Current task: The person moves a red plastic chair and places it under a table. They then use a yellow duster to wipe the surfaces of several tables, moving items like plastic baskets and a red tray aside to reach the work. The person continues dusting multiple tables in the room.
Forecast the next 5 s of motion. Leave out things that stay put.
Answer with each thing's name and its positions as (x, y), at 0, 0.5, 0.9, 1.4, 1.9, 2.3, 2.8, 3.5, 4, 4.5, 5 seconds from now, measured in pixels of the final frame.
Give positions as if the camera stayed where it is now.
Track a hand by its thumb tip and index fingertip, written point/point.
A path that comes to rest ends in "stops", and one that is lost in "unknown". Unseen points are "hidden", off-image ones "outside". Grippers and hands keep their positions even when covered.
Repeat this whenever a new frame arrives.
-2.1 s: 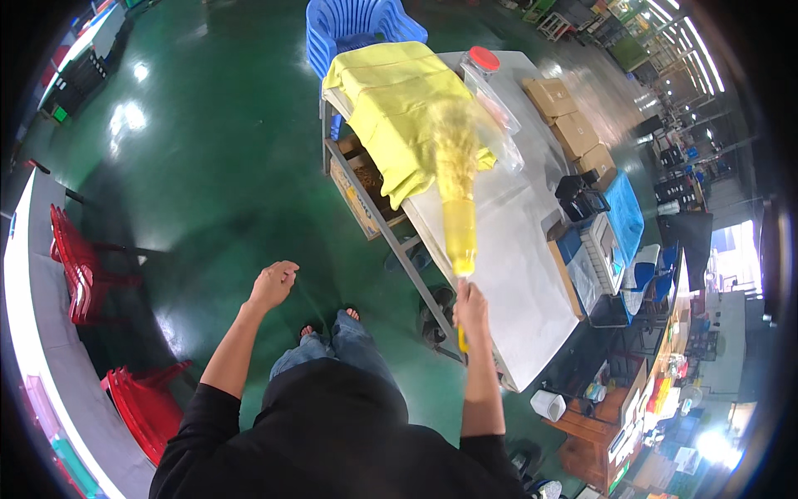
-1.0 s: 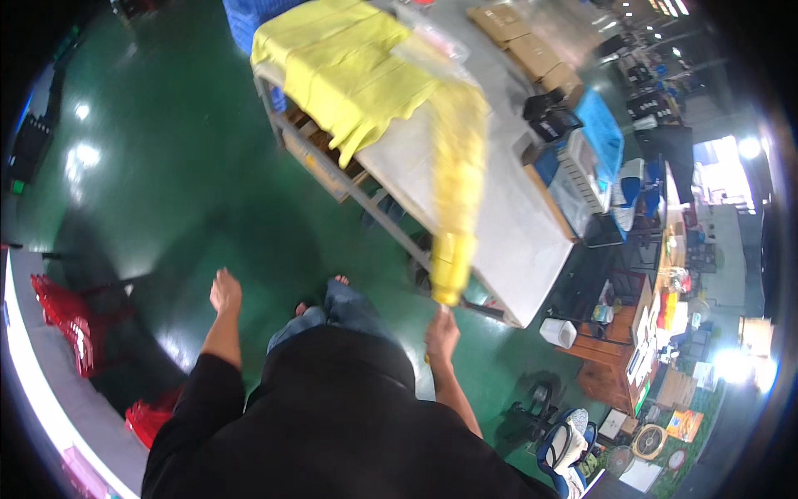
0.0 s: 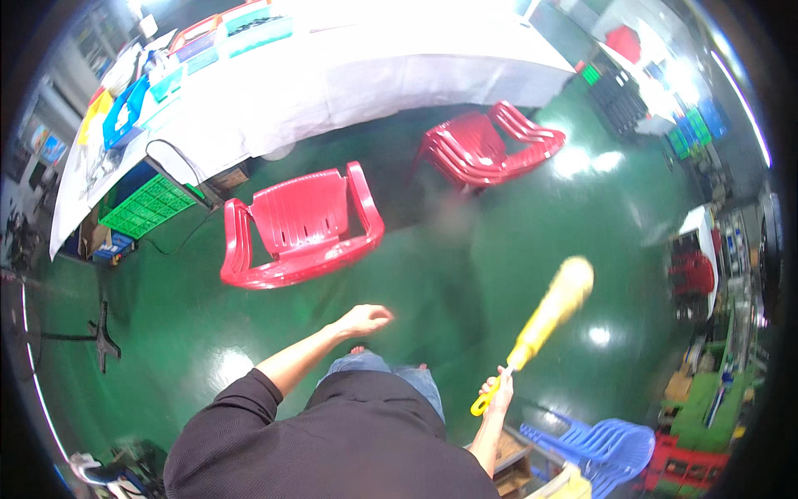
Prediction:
yellow duster: (539, 328) (376, 116) (309, 72) (497, 65) (362, 53) (296, 78) (268, 107) (218, 79) (209, 79) (290, 66) (436, 43)
small green basket with pen: (167, 82) (167, 82) (167, 82) (167, 82) (167, 82) (167, 82) (167, 82) (141, 125) (137, 136) (178, 96) (177, 95)
left hand: (386, 318)/(389, 313) (390, 116)/(388, 122) (317, 92)/(322, 99) (276, 119)/(275, 124) (296, 59)/(296, 62) (244, 75)/(242, 77) (168, 118)/(169, 133) (157, 171)/(159, 181) (154, 174)/(155, 183) (185, 115)/(186, 124) (186, 105)/(178, 122)
right hand: (505, 373)/(498, 369) (448, 178)/(448, 170) (358, 92)/(356, 105) (487, 77)/(480, 83) (415, 64)/(413, 67) (361, 66)/(357, 69) (316, 69)/(312, 75) (257, 72)/(258, 75) (250, 68)/(250, 73) (336, 61)/(337, 63) (443, 64)/(444, 69)

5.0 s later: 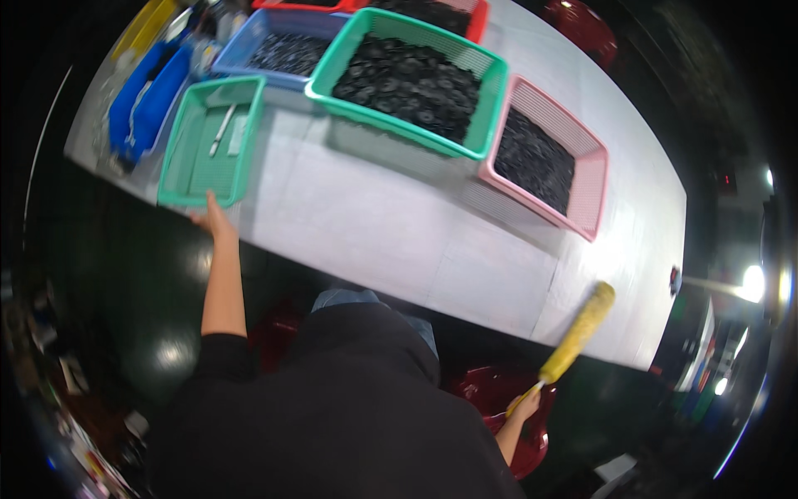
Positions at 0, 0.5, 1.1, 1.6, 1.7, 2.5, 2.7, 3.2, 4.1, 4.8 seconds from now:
yellow duster: (571, 343) (589, 310) (505, 320) (575, 172) (533, 127) (570, 48) (560, 27) (534, 10) (602, 100) (627, 264)
pink basket of black parts: (544, 157) (544, 157) (554, 163) (586, 163) (579, 159) (544, 182) (542, 183) (541, 186) (541, 186) (554, 174)
left hand: (214, 190)/(201, 201) (506, 188)/(488, 191) (524, 190)/(519, 189) (567, 238)/(553, 221) (569, 245)/(553, 228) (535, 222)/(531, 221) (535, 220)/(529, 219) (455, 212)/(459, 201) (448, 202)/(449, 209) (538, 202)/(533, 210)
right hand: (536, 387)/(533, 384) (559, 358)/(558, 355) (563, 354)/(567, 352) (597, 185)/(598, 183) (602, 161)/(603, 162) (589, 81)/(594, 89) (573, 58)/(577, 66) (537, 22)/(543, 28) (606, 142)/(605, 153) (596, 306)/(587, 311)

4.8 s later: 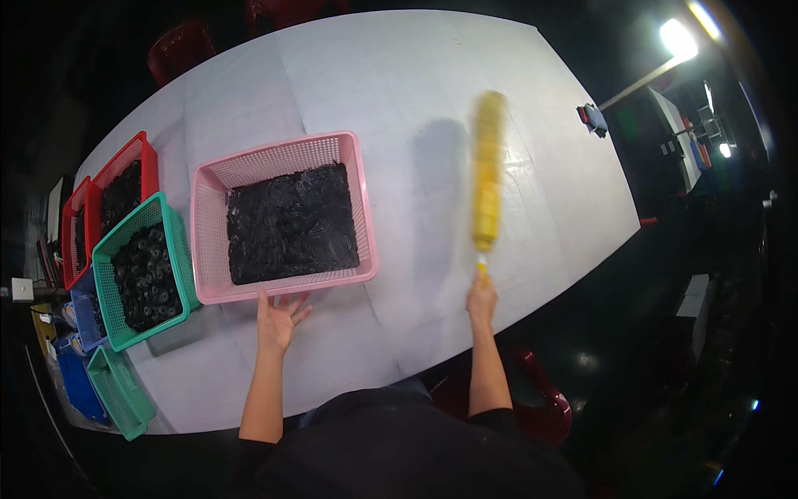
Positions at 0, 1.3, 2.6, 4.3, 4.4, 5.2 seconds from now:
yellow duster: (486, 190) (396, 345) (580, 453) (684, 180) (680, 182) (560, 41)
pink basket of black parts: (286, 218) (267, 174) stops
left hand: (261, 290)/(281, 285) (257, 297)/(258, 284) (533, 472)/(549, 460) (684, 201)/(683, 190) (674, 169)/(673, 163) (593, 128)/(586, 135)
right hand: (478, 274)/(475, 284) (443, 414)/(453, 414) (545, 492)/(550, 488) (675, 193)/(672, 192) (673, 192)/(673, 194) (576, 55)/(573, 58)

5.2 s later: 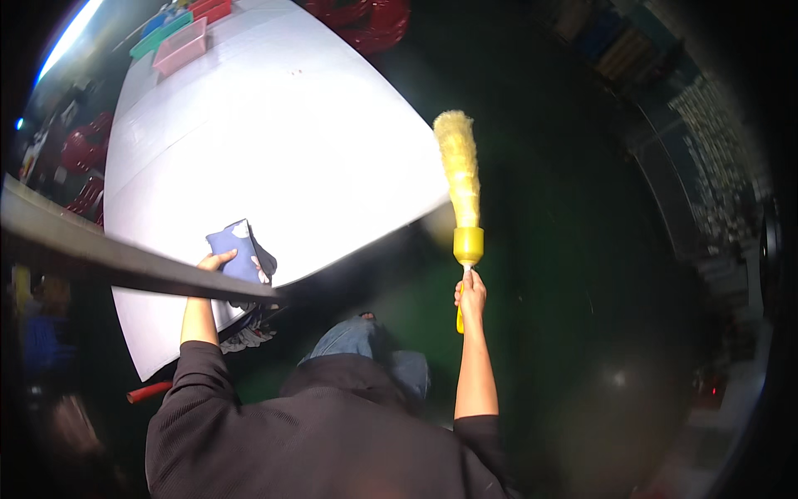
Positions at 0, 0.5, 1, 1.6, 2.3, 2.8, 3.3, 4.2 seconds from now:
yellow duster: (465, 212) (372, 105) (256, 178) (414, 9) (151, 96) (157, 214) (433, 36) (177, 201)
blue floral pouch with gloves: (238, 253) (189, 330) (254, 367) (240, 284) (257, 273) (254, 258) (188, 131) (147, 136)
left hand: (233, 251)/(235, 253) (180, 327)/(185, 338) (247, 366)/(254, 392) (240, 282)/(239, 323) (260, 272)/(271, 307) (259, 263)/(269, 293) (196, 145)/(202, 158) (361, 411)/(356, 408)
right hand: (468, 271)/(461, 271) (398, 140)/(402, 142) (319, 144)/(319, 143) (455, 35)/(465, 39) (202, 70)/(205, 66) (180, 137)/(179, 134) (447, 64)/(450, 70) (282, 255)/(281, 252)

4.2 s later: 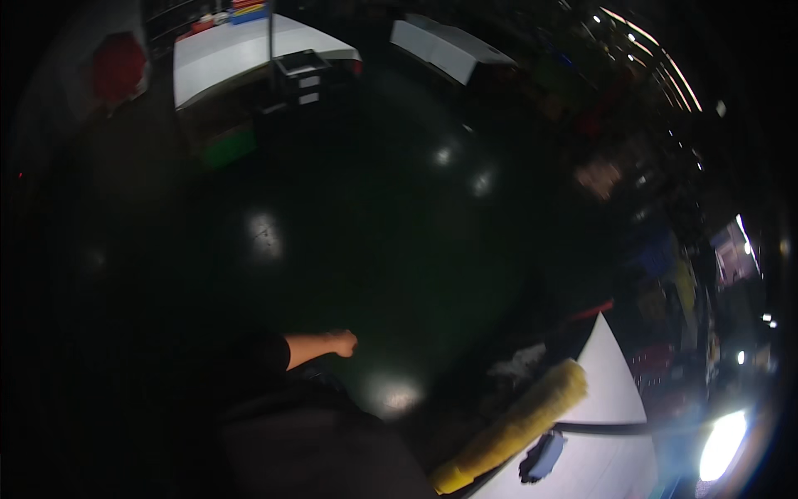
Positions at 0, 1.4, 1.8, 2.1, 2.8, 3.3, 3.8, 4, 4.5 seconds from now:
yellow duster: (505, 437) (197, 92) (215, 53) (230, 53) (161, 48) (201, 57) (273, 34) (237, 32) (267, 20)
left hand: (350, 353)/(353, 352) (95, 245)/(96, 244) (107, 103)/(108, 105) (115, 130)/(116, 131) (161, 46)/(166, 50) (199, 49)/(203, 50) (198, 58)/(202, 54) stops
right hand: (427, 437)/(429, 437) (197, 101)/(200, 104) (208, 77)/(206, 83) (216, 71)/(218, 73) (153, 63)/(157, 62) (176, 70)/(179, 73) (261, 44)/(262, 47) (232, 42)/(236, 43) (259, 28)/(265, 28)

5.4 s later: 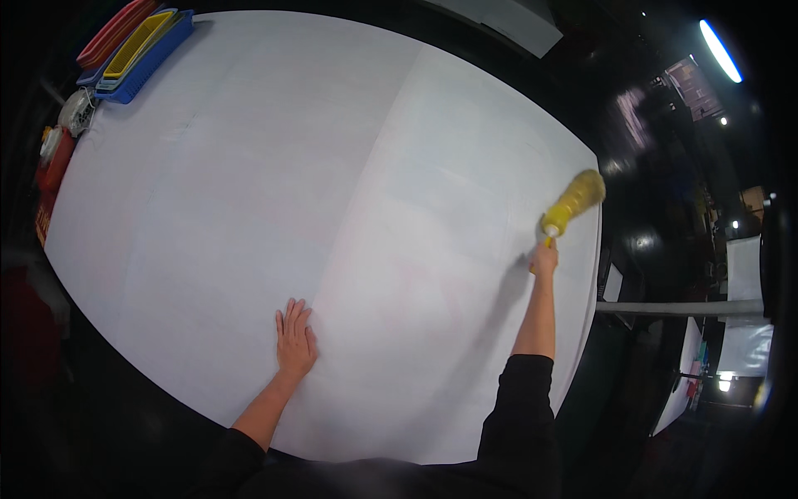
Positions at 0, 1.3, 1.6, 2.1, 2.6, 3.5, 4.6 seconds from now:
yellow duster: (567, 210) outside (460, 398) (147, 253) (167, 115) (66, 206) (45, 259)
left hand: (307, 329)/(307, 311) (188, 427)/(175, 408) (121, 422)/(111, 409) (97, 418)/(101, 413) (94, 398)/(94, 395) (54, 345)/(56, 343) (40, 324)/(42, 321)
right hand: (538, 245)/(549, 238) outside (415, 431)/(436, 423) (208, 325)/(201, 303) (177, 172)/(186, 159) (78, 250)/(83, 235) (62, 269)/(62, 258)

